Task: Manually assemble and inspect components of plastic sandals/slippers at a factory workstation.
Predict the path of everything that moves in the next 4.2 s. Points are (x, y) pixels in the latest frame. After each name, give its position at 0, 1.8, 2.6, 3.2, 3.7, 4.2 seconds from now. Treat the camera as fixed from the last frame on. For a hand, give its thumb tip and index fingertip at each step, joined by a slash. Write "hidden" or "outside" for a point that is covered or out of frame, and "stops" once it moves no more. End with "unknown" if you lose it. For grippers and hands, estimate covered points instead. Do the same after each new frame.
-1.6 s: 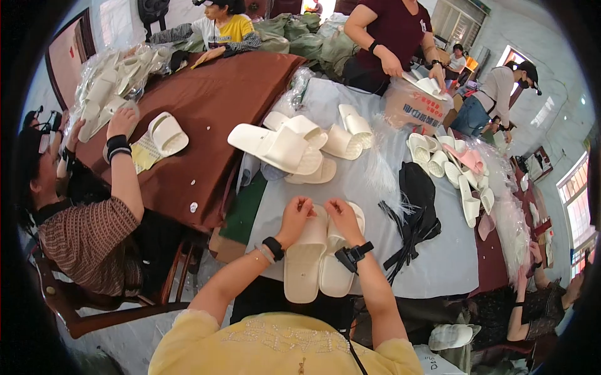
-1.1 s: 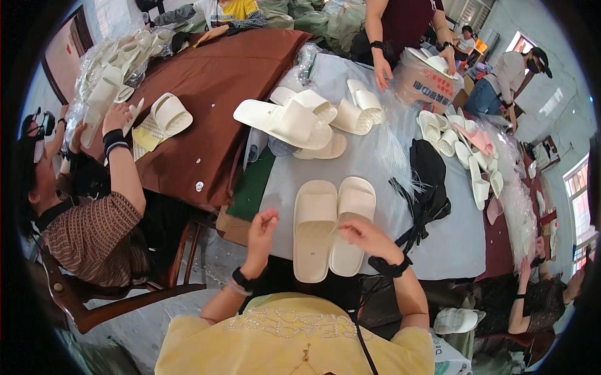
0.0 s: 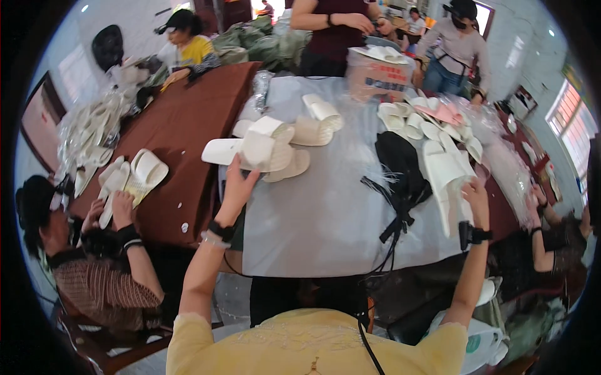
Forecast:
cream slide slipper: (458, 180) (467, 199) stops
cream slide slipper: (246, 152) (306, 225) (286, 234) stops
cream slide slipper: (265, 130) (324, 271) (332, 244) stops
thin clear plastic tie: hidden hidden (369, 195) (372, 248) (388, 247) (351, 277)
left hand: (258, 171)/(238, 155) (313, 269)/(315, 237) (299, 272)/(288, 249) (289, 281)/(276, 259) (314, 286)/(310, 264) (333, 282)/(346, 267)
right hand: (466, 186)/(468, 179) (353, 258)/(359, 242) (370, 200)/(372, 196) (373, 251)/(379, 250) (397, 248)/(394, 251) (360, 280)/(365, 281)

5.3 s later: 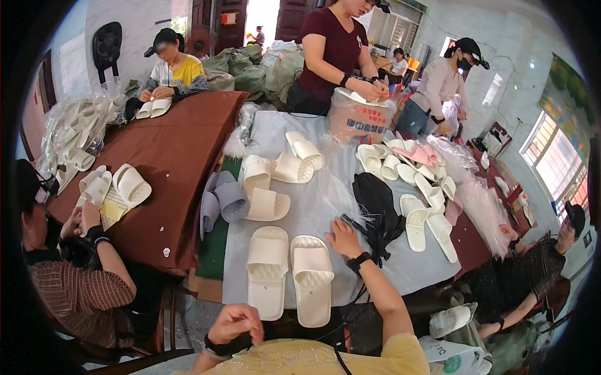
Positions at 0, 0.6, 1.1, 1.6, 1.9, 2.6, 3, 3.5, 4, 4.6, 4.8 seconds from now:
cream slide slipper: (312, 278) (313, 279) (311, 278) (309, 279) (308, 279) (302, 288) stops
thin clear plastic tie: hidden (282, 305) (305, 282) (313, 274) (311, 276) (292, 265) (279, 257) (263, 262) (262, 258) (270, 254) (279, 244)
left hand: (252, 324)/(256, 328) (281, 303)/(279, 305) (304, 283)/(307, 286) (314, 275)/(316, 277) (311, 278)/(314, 279) (277, 302)/(286, 298) (264, 286)/(268, 282) (262, 282)/(267, 284) (264, 266)/(267, 264) (268, 263)/(272, 264) (270, 262)/(274, 261)
right hand: (328, 236)/(332, 223) (321, 253)/(320, 242) (301, 256)/(301, 247) (298, 253)/(299, 255) (300, 250)/(300, 252) (339, 211)/(336, 212) (289, 233)/(285, 234) (265, 244)/(263, 243) (263, 245)/(264, 247) (270, 240)/(270, 242) (284, 220)/(282, 221)

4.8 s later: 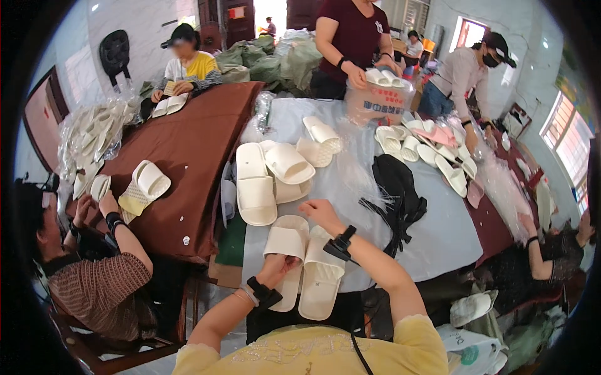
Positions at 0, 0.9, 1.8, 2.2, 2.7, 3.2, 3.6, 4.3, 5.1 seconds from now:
cream slide slipper: (254, 184) (252, 185) (278, 161) stops
blue-grey slide slipper: (228, 195) (228, 195) (228, 195) (229, 193) (219, 171) (234, 118) (261, 141) (290, 152) (316, 168)
blue-grey slide slipper: (249, 185) (249, 185) (249, 185) (249, 185) (250, 210) (260, 168) (300, 166) (313, 186) (320, 200)
thin clear plastic tie: (298, 230) (308, 251) (308, 253) (307, 250) (306, 250) (306, 249) (305, 251) (306, 250) (317, 237)
left hand: (289, 248)/(293, 247) (258, 205)/(259, 205) (289, 225)/(284, 216) (232, 211)/(222, 206) (216, 203)/(222, 193) (223, 149)/(232, 140) (256, 156)/(257, 152) (274, 166)/(275, 161) (320, 240)/(319, 233)
right hand: (302, 206)/(301, 207) (311, 250)/(310, 248) (312, 250)/(311, 249) (311, 249)/(311, 247) (310, 250)/(310, 248) (309, 249)/(309, 247) (308, 252)/(309, 249) (309, 252)/(309, 249) (325, 236)/(318, 236)

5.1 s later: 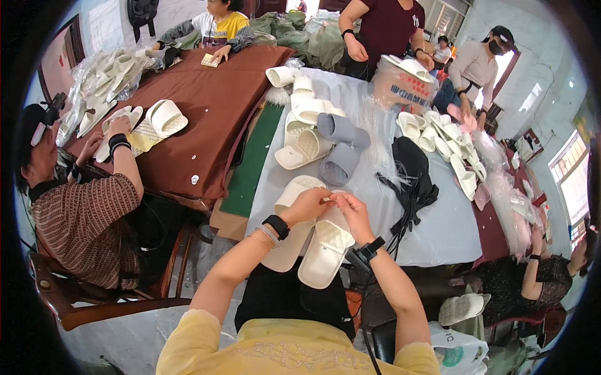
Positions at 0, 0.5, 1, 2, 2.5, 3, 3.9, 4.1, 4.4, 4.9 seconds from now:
left hand: (334, 203)/(333, 196) (331, 190)/(332, 192) (328, 193)/(332, 189) (325, 191)/(323, 191) (328, 194)/(327, 194) (330, 196)/(328, 196) stops

